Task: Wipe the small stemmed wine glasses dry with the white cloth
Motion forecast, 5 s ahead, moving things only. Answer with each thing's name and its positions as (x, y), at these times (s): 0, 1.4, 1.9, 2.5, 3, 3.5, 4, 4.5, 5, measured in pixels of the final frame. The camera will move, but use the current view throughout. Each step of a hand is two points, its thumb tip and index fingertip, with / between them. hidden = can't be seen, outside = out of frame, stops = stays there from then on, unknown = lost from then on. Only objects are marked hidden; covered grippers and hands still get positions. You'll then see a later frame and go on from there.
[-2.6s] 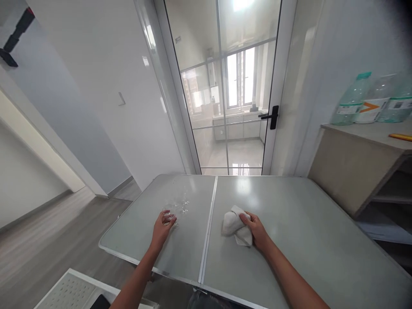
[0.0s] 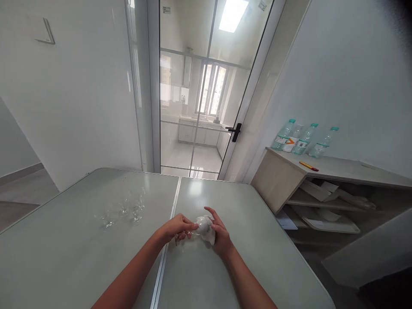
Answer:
white cloth: (205, 228) (208, 227) (203, 231) (208, 226) (209, 225) (207, 229) (207, 224) (206, 225) (215, 220)
small stemmed wine glass: (196, 228) (199, 225) (196, 230) (201, 224) (203, 225) (199, 228) (201, 222) (199, 224) (205, 221)
left hand: (198, 226)/(192, 236) (199, 228)/(198, 222) (198, 227)/(195, 234) (201, 227)/(201, 223) (200, 230)/(204, 219) (200, 229)/(200, 223) (200, 228)/(202, 217) (200, 224)/(199, 221) (201, 226)/(201, 213)
right hand: (211, 225)/(206, 210) (210, 228)/(203, 212) (206, 240)/(200, 217) (211, 222)/(208, 206) (214, 215)/(211, 204) (213, 223)/(207, 209) (213, 219)/(209, 206) (206, 231)/(205, 210) (207, 228)/(209, 213)

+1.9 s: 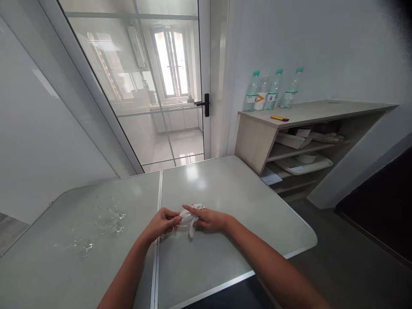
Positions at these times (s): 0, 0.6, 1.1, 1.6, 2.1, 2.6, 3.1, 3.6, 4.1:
white cloth: (189, 219) (192, 213) (194, 210) (192, 216) (191, 211) (191, 212) (199, 204) (196, 204) (195, 203)
small stemmed wine glass: (183, 220) (188, 212) (190, 212) (187, 216) (187, 210) (186, 212) (190, 208) (190, 206) (191, 212)
left hand: (182, 218)/(184, 224) (187, 215)/(188, 211) (187, 218)/(188, 206) (186, 218)/(187, 211) (187, 217)/(186, 205) (184, 214)/(186, 209) (187, 214)/(184, 202) (189, 213)/(186, 202) (188, 221)/(188, 208)
right hand: (194, 226)/(182, 207) (194, 208)/(189, 193) (196, 200)/(193, 189) (196, 209)/(188, 196) (196, 204)/(190, 192) (192, 218)/(186, 198) (192, 214)/(191, 199) (193, 211)/(192, 198) (196, 209)/(191, 197)

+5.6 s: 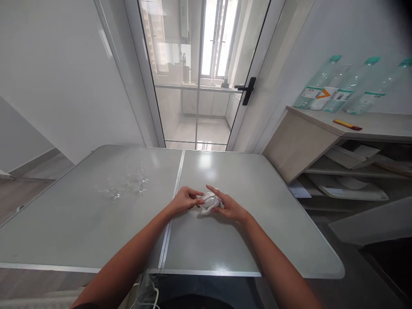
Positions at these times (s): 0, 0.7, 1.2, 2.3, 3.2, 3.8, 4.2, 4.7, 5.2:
white cloth: (210, 203) (229, 180) (214, 203) (212, 198) (213, 185) (213, 194) (216, 187) (213, 190) (211, 190)
small stemmed wine glass: (204, 202) (211, 190) (208, 200) (208, 200) (207, 193) (209, 197) (213, 194) (211, 192) (206, 193)
left hand: (206, 201)/(206, 196) (202, 195)/(200, 191) (205, 205)/(204, 210) (200, 206)/(205, 210) (202, 197)/(192, 194) (206, 206)/(204, 204) (209, 200)/(200, 199) (208, 200)/(206, 195) (202, 201)/(199, 201)
right hand: (211, 209)/(207, 186) (232, 182)/(231, 175) (212, 194)/(214, 198) (213, 193)/(212, 191) (214, 191)/(218, 175) (218, 183)/(216, 189) (227, 179)/(220, 182) (217, 204)/(214, 182) (210, 193)/(211, 191)

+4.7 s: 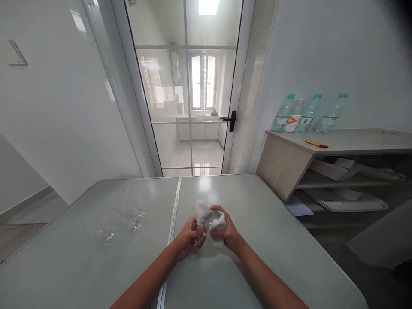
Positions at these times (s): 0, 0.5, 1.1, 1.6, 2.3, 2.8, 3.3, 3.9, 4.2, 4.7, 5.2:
white cloth: (210, 220) (209, 219) (212, 218) (208, 221) (204, 222) (202, 236) (202, 236) (203, 231) (201, 229) (204, 235) (205, 236)
small stemmed wine glass: (209, 222) (204, 224) (206, 221) (206, 219) (197, 218) stops
left hand: (207, 231)/(205, 226) (202, 233)/(198, 234) (206, 223)/(199, 226) (201, 224)/(199, 227) (196, 223)/(196, 221) (197, 215)/(198, 208) (201, 221)/(198, 209) (199, 218)/(195, 206) (199, 219)/(195, 207) stops
right hand: (215, 236)/(211, 211) (208, 223)/(209, 220) (217, 209)/(209, 204) (203, 226)/(203, 217) (202, 233)/(198, 220) (200, 230)/(200, 230) (198, 234)/(199, 233) (202, 224)/(201, 228) (202, 232)/(201, 229) stops

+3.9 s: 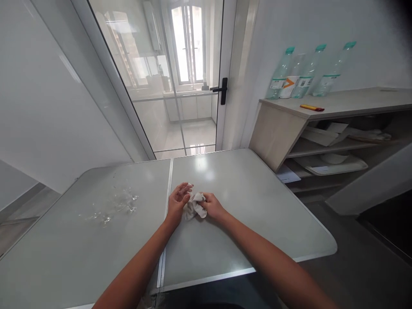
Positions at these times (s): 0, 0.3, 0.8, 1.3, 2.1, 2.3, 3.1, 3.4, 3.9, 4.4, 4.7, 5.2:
white cloth: (196, 206) (194, 205) (197, 209) (198, 210) (215, 180) (197, 203) (207, 201) (208, 198) (205, 201) (199, 193) (199, 201) (206, 186)
small stemmed wine glass: (187, 198) (188, 197) (186, 198) (187, 197) (189, 196) (186, 195) (195, 206) (196, 210) (193, 203) (189, 201) (188, 198) (184, 195)
left hand: (190, 195)/(187, 185) (191, 196)/(187, 185) (192, 199)/(188, 186) (190, 198)/(188, 185) (187, 199)/(183, 184) (188, 198)/(182, 184) (201, 214)/(197, 199) (202, 216)/(202, 203) (199, 212)/(194, 194) (196, 206)/(190, 189) (191, 203)/(187, 187) (187, 196)/(182, 184)
right hand: (195, 200)/(194, 203) (195, 207)/(195, 205) (197, 206)/(195, 204) (196, 206)/(195, 205) (216, 181)/(212, 178) (201, 202)/(195, 194) (202, 196)/(202, 196) (203, 196)/(205, 193) (202, 197)/(202, 194) (200, 196)/(197, 192) (199, 204)/(196, 202) (206, 195)/(201, 186)

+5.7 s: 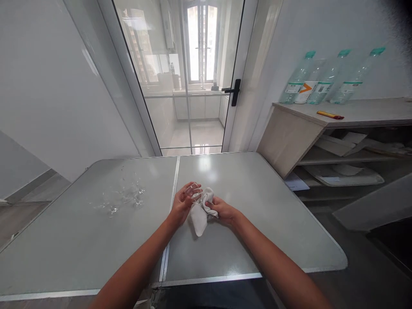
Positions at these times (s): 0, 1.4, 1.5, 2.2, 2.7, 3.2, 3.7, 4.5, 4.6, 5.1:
white cloth: (202, 212) (205, 201) (213, 195) (228, 186) (208, 204) (203, 206) (208, 198) (202, 201) (204, 200) (208, 203)
small stemmed wine glass: (195, 195) (200, 184) (211, 178) (236, 174) stops
small stemmed wine glass: (137, 198) (137, 198) (137, 198) (137, 198) (137, 198) (134, 194) (145, 189) (197, 202) (198, 201) (200, 200)
left hand: (191, 197)/(194, 184) (191, 190)/(184, 179) (186, 188)/(183, 181) (173, 187)/(174, 185) (130, 190)/(123, 181) (143, 188)/(132, 189) (154, 184)/(142, 176) (195, 206)/(199, 194) (196, 207)/(201, 195) (197, 209)/(197, 192)
right hand: (204, 203)/(200, 205) (210, 207)/(202, 198) (215, 201)/(209, 193) (228, 191)/(228, 187) (208, 195)/(203, 192) (207, 195)/(215, 206) (212, 188)/(213, 194) (202, 213)/(200, 191) (203, 212)/(201, 185) (213, 212)/(203, 185)

